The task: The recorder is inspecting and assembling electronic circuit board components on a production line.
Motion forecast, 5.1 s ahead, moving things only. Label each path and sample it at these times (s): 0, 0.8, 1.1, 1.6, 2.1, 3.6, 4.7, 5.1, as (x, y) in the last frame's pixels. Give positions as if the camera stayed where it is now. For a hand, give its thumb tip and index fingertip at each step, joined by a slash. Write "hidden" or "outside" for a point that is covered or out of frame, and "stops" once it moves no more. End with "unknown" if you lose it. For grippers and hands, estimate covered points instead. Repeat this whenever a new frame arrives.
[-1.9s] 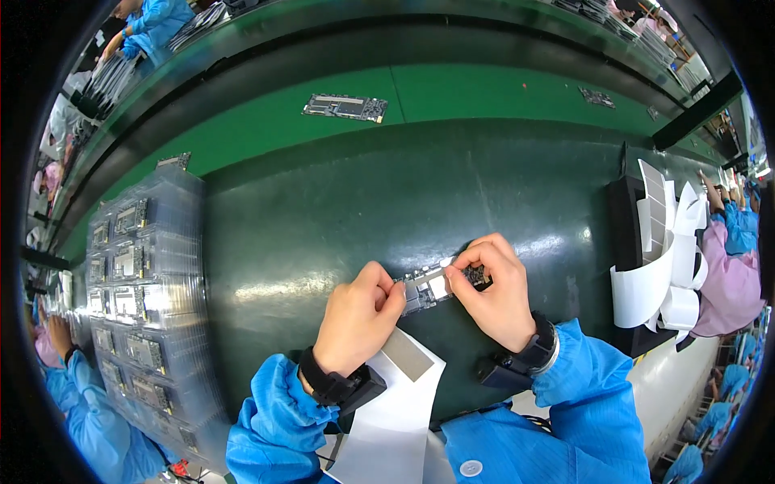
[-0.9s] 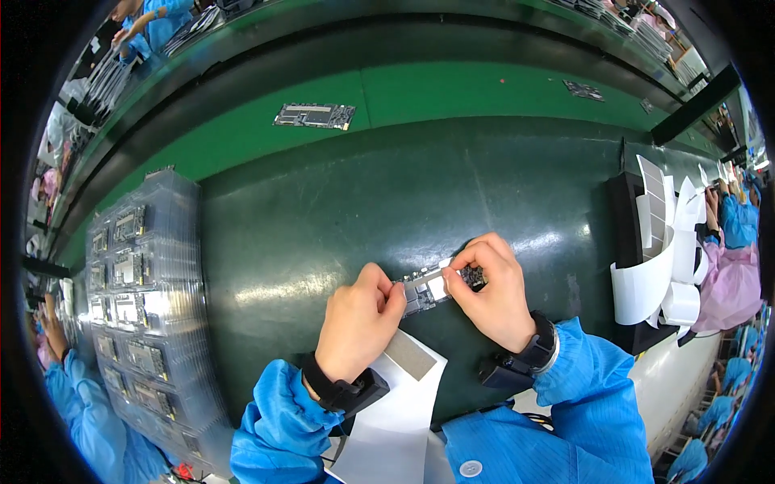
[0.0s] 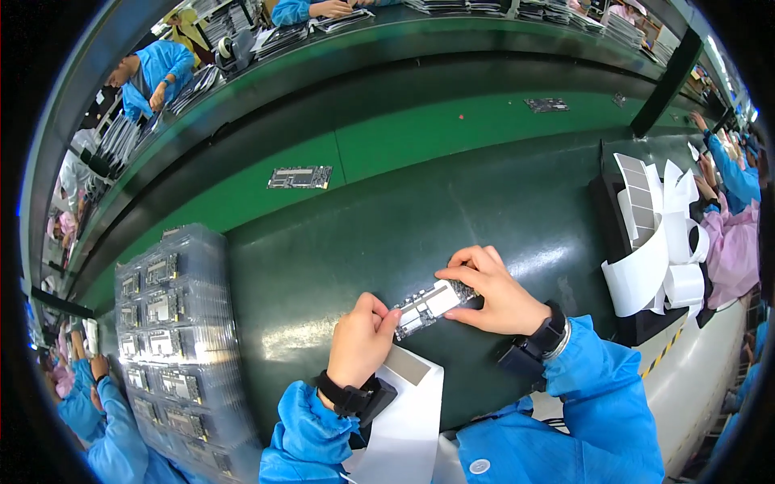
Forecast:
circuit board with silver shields: (432, 304) (424, 133) (411, 140) stops
circuit board with silver shields: (547, 105) (547, 105) (534, 105) (530, 102) (426, 286) (426, 304) stops
gray adhesive strip: (423, 299) (417, 127) (405, 133) stops
gray adhesive strip: (411, 362) (408, 360) (412, 363) (415, 354) (416, 355) (423, 374) (430, 299) (428, 301)
gray adhesive strip: (403, 369) (402, 368) (406, 372) (409, 363) (410, 363) (415, 382) (409, 374) (411, 374)
white backing sheet: (402, 420) (407, 410) (412, 408) (413, 408) (406, 417) (407, 423) stops
left hand: (395, 311)/(381, 316) (386, 305)/(378, 309) (390, 307)/(384, 310) (389, 300)/(388, 304) (379, 298)/(388, 301) (403, 312)/(395, 287) (400, 305)/(401, 313) (396, 307)/(395, 314)
right hand: (453, 311)/(444, 279) (454, 134)/(460, 115) (514, 112)/(532, 104) (557, 118)/(548, 114) (482, 255)/(473, 240) (418, 356)/(416, 344) (458, 296)/(460, 284) (457, 296)/(459, 284)

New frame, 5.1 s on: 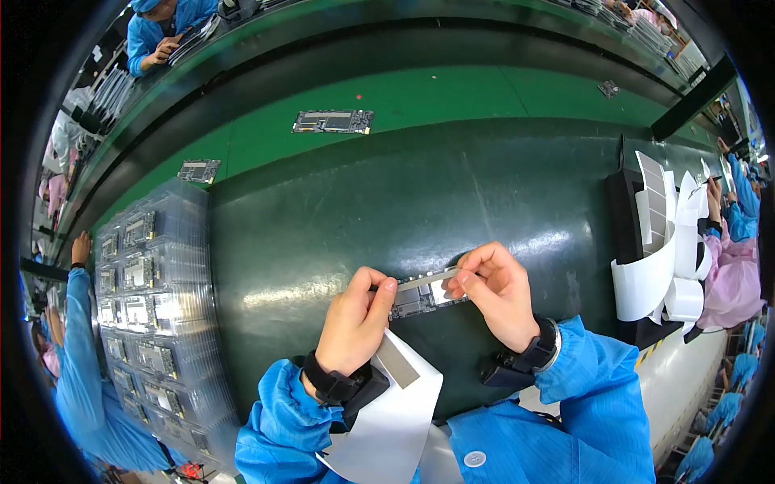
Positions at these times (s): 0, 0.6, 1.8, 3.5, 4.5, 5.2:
circuit board with silver shields: (430, 294) (442, 289) (440, 284) (470, 301) (442, 93) (402, 66)
gray adhesive strip: (426, 281) (432, 279) (427, 271) (470, 297) (437, 86) (393, 57)
gray adhesive strip: (401, 359) (416, 355) (420, 352) (398, 346) (401, 337) (403, 338)
left hand: (391, 284)/(388, 290) (402, 287)/(389, 296) (402, 288)/(391, 295) (388, 282)/(372, 290) (376, 271)/(372, 279) (368, 267)/(370, 267)
right hand: (460, 278)/(463, 266) (459, 279)/(471, 275) (457, 280)/(469, 276) (458, 292)/(461, 264) (465, 108)/(465, 87) (395, 320)/(385, 299)

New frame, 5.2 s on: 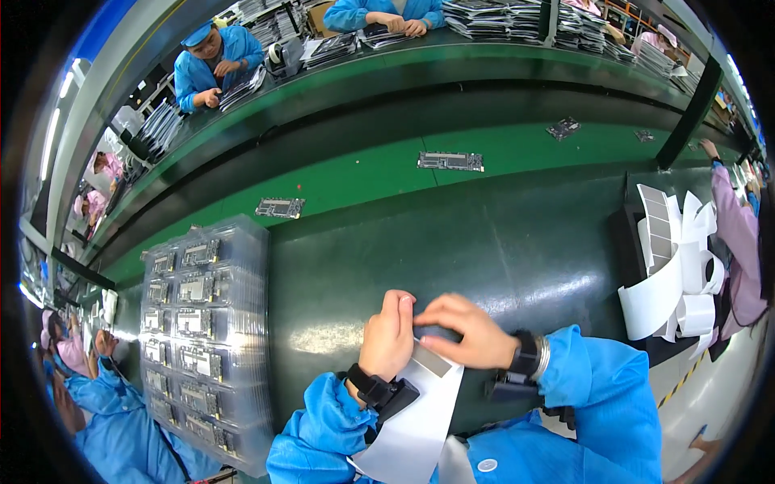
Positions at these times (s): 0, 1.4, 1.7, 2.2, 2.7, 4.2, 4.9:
circuit board with silver shields: (563, 128) (563, 128) (548, 125) (541, 124) (530, 152) (470, 330) (470, 330)
gray adhesive strip: (434, 358) (531, 145) hidden hidden hidden (465, 314) (464, 320)
white backing sheet: (414, 417) (432, 397) (433, 396) (431, 396) (425, 406) (418, 421) (421, 421)
left hand: (407, 299)/(408, 301) (425, 309)/(421, 312) (429, 311)/(423, 313) (432, 309)/(428, 309) (431, 309)/(426, 309) (437, 319)/(430, 321) (442, 326)/(434, 327)
right hand: (427, 342)/(420, 324) (538, 152)/(541, 143) (538, 145)/(552, 135) (534, 137)/(547, 130) (562, 165)/(557, 163) (490, 305)/(491, 297) (488, 316)/(490, 310)

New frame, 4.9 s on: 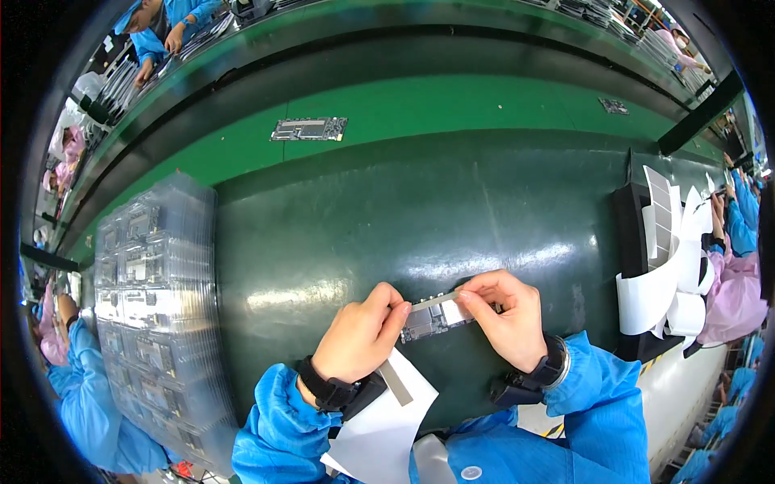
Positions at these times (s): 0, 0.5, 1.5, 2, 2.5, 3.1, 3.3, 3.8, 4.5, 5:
circuit board with silver shields: (443, 316) (448, 314) (451, 312) (452, 312) (452, 311) (446, 313) (445, 312) (450, 307) (468, 111) (450, 109)
circuit board with silver shields: (613, 106) (613, 106) (613, 106) (613, 106) (613, 106) (613, 106) (613, 106) (613, 106) (613, 106) (565, 102)
gray adhesive strip: (434, 301) (436, 305) (440, 305) (440, 304) (441, 303) (436, 305) (433, 304) (438, 300) (460, 105) (447, 103)
white backing sheet: (383, 421) (384, 420) (390, 418) (390, 418) (389, 417) (390, 422) (388, 421) (396, 412) (416, 396) (419, 382)
right hand: (463, 298)/(466, 290) (470, 302)/(475, 296) (472, 301)/(476, 296) (473, 300)/(477, 295) (473, 300)/(477, 295) (475, 295)/(484, 282) (475, 293)/(482, 280) (469, 327)/(467, 288) (479, 121)/(487, 99) (537, 108)/(538, 109)

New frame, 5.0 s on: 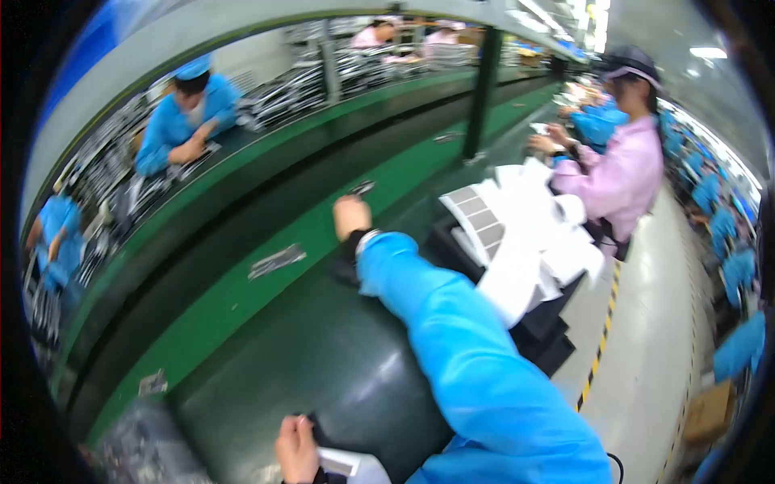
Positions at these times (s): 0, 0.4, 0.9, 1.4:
circuit board with silver shields: (360, 190) (348, 224) (325, 302) (309, 398)
white backing sheet: (357, 471) (361, 468) (365, 466) (372, 479)
left hand: (300, 418)/(307, 426) (303, 416)/(312, 425) (311, 409)/(317, 417) (305, 404)/(322, 406)
right hand: (343, 210)/(345, 209) (364, 207)/(364, 191) (364, 284)/(357, 267) (363, 346)/(351, 340)

